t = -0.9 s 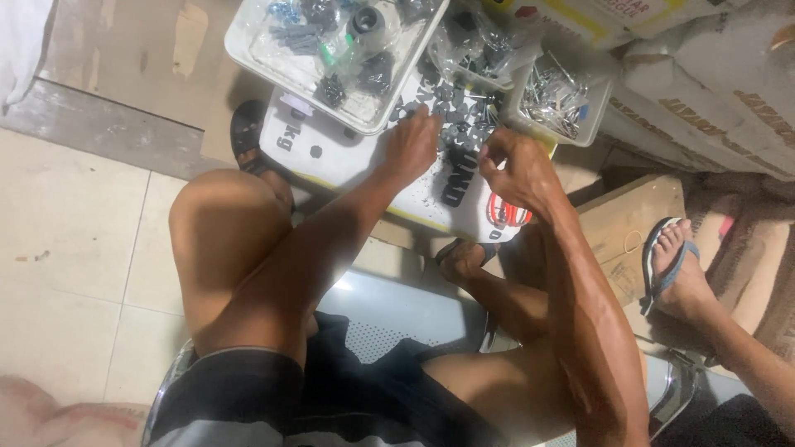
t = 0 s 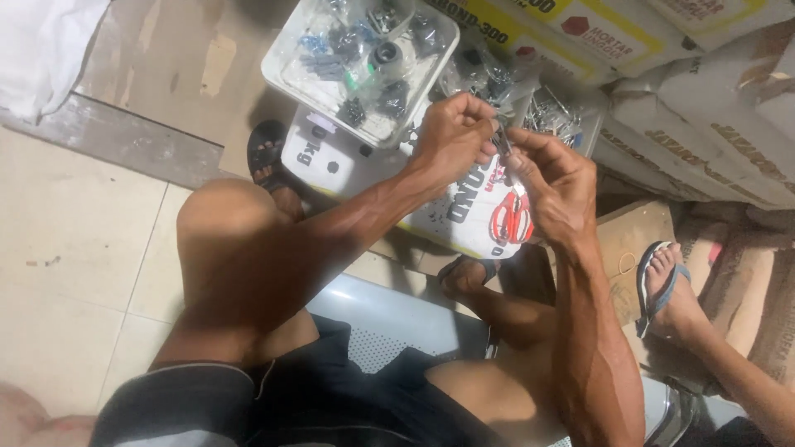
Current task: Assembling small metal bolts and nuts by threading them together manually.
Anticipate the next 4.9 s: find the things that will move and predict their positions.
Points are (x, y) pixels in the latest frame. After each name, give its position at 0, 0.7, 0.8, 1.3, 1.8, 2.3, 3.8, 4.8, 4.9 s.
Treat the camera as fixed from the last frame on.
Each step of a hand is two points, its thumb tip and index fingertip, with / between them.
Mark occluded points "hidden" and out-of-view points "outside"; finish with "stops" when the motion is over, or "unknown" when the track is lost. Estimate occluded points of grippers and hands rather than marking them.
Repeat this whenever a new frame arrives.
small silver bolt: (504, 139) (494, 142) (481, 142) hidden hidden hidden hidden hidden hidden
small dark nut: (497, 127) (492, 140) (479, 139) hidden hidden hidden hidden hidden hidden
small silver bolt: hidden hidden hidden hidden hidden (514, 180) (509, 144) hidden hidden
left hand: (492, 125)/(494, 119) (484, 140)/(496, 139) (476, 143)/(479, 136) (481, 114)/(486, 108) (454, 167)/(458, 173) (463, 171)/(464, 171) (501, 130)/(503, 136) (426, 178)/(425, 169) (423, 171)/(424, 163)
right hand: (511, 156)/(509, 135) (501, 139)/(497, 141) (486, 148)/(489, 142) (499, 178)/(498, 171) (497, 187)/(497, 177) (522, 186)/(512, 176) (516, 144)/(516, 141) (503, 184)/(500, 175) (506, 184)/(501, 177)

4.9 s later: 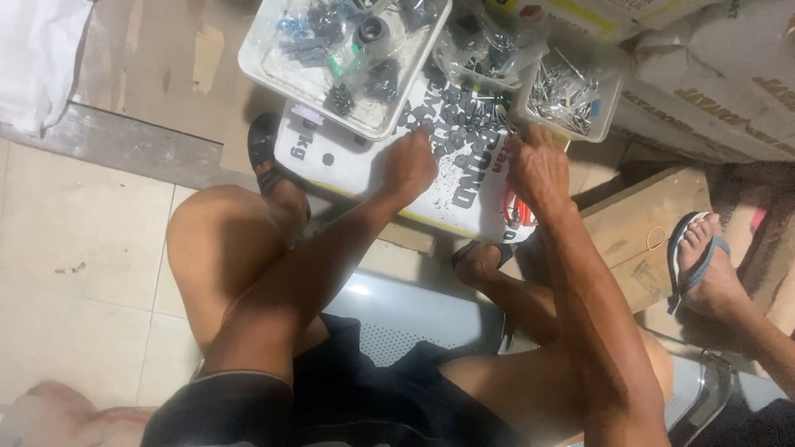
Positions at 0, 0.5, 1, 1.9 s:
small silver bolt: hidden hidden (511, 154) (509, 124)
small dark nut: hidden hidden (454, 125) (502, 108)
left hand: (423, 151)/(423, 141) (451, 135)/(457, 135) (460, 130)/(461, 131) (494, 103)/(500, 91)
right hand: (516, 158)/(511, 151) (509, 166)/(504, 164) (524, 155)/(512, 146) (524, 135)/(517, 112)

